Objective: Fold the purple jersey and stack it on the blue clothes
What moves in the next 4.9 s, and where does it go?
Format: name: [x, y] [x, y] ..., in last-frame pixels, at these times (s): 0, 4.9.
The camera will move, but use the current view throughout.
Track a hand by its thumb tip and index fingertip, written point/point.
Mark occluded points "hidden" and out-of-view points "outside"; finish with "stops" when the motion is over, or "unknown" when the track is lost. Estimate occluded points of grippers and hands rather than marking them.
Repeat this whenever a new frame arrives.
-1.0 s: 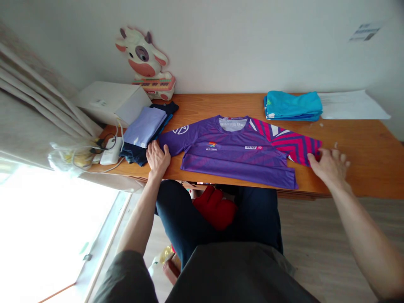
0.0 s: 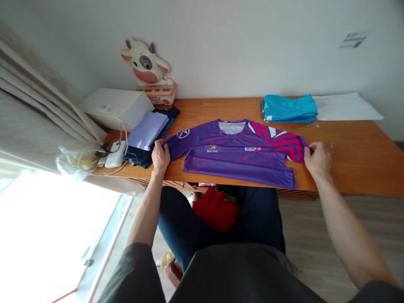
left hand: [166, 146]/[163, 139] [171, 158]/[165, 155]
right hand: [307, 148]/[307, 145] [313, 158]/[316, 144]

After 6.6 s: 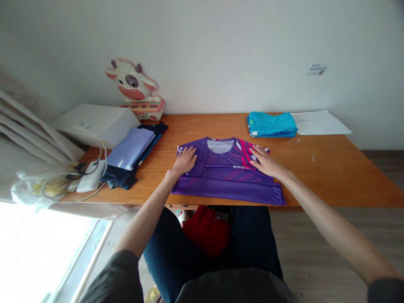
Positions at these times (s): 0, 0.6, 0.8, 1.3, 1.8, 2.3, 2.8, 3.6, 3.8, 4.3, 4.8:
left hand: [196, 156]/[196, 149] [194, 147]/[189, 140] [190, 143]/[187, 138] [196, 155]/[191, 146] [195, 152]/[190, 143] stops
right hand: [252, 161]/[247, 151] [244, 152]/[247, 144] [242, 147]/[244, 139] [242, 158]/[244, 148] [238, 157]/[237, 146] [240, 155]/[238, 150] [255, 139]/[242, 139] [240, 151]/[247, 142] stops

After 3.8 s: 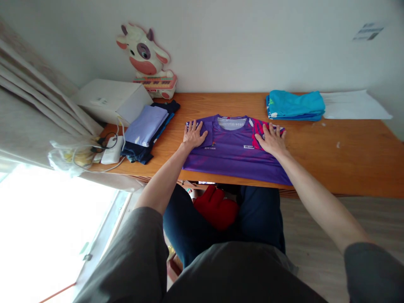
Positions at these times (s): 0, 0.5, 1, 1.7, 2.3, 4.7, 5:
purple jersey: [234, 151] [234, 151] [234, 151] [234, 151] [234, 152] [234, 189] [236, 163]
left hand: [207, 131]/[202, 122] [205, 133]/[201, 121] [206, 132]/[201, 123] [193, 149]/[193, 146] [184, 163]/[182, 161] [117, 235]/[123, 230] [166, 145]/[166, 143]
right hand: [256, 134]/[265, 125] [257, 134]/[265, 125] [256, 135]/[264, 125] [292, 153]/[289, 153] [292, 168]/[290, 169] unknown

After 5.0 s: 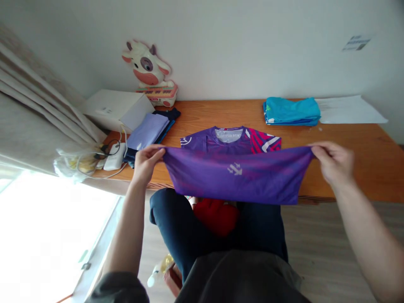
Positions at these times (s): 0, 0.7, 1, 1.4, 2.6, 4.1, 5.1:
purple jersey: [234, 168] [231, 156] [232, 155] [232, 155] [232, 154] [229, 155] [230, 158]
left hand: [165, 152]/[165, 150] [187, 130]/[186, 127] [185, 131]/[184, 127] [187, 133]/[190, 130] [196, 134]/[195, 126] [184, 153]/[186, 151] [177, 180]/[176, 181]
right hand: [310, 147]/[307, 146] [271, 130]/[272, 123] [272, 129]/[269, 127] [271, 131]/[268, 132] [266, 131]/[262, 127] [271, 161]/[270, 153] [285, 183]/[289, 187]

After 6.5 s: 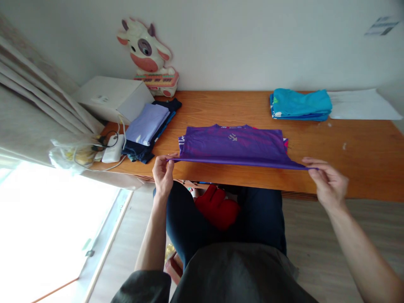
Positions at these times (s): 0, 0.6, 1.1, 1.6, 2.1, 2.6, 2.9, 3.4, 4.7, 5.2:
purple jersey: [234, 147] [235, 157] [234, 156] [235, 153] [236, 153] [236, 153] [236, 153] [236, 153] [207, 165] [241, 165]
left hand: [173, 160]/[172, 159] [184, 142]/[183, 142] [188, 141]/[186, 139] [187, 134]/[184, 131] [202, 143]/[203, 136] [202, 145]/[201, 136] [188, 149]/[181, 145] [173, 162]/[172, 163] [157, 169]/[154, 164] [280, 206]/[280, 196]
right hand: [308, 171]/[308, 170] [289, 148]/[288, 148] [282, 146]/[283, 143] [288, 140]/[292, 140] [261, 147]/[260, 138] [265, 154]/[269, 142] [253, 151]/[254, 139] [188, 168]/[184, 152] [238, 151]/[222, 146] unknown

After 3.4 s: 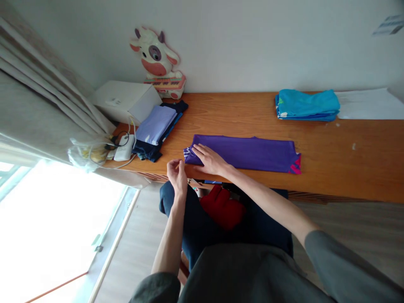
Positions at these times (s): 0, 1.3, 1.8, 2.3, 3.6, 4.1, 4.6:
purple jersey: [242, 154] [213, 164] [246, 164] [247, 165] [274, 118] [297, 98] [299, 104]
left hand: [181, 161]/[180, 162] [166, 167]/[163, 163] [287, 204]/[287, 195] [246, 171]/[241, 159] [242, 157]/[245, 146] unknown
right hand: [195, 167]/[191, 151] [244, 151]/[228, 146] unknown

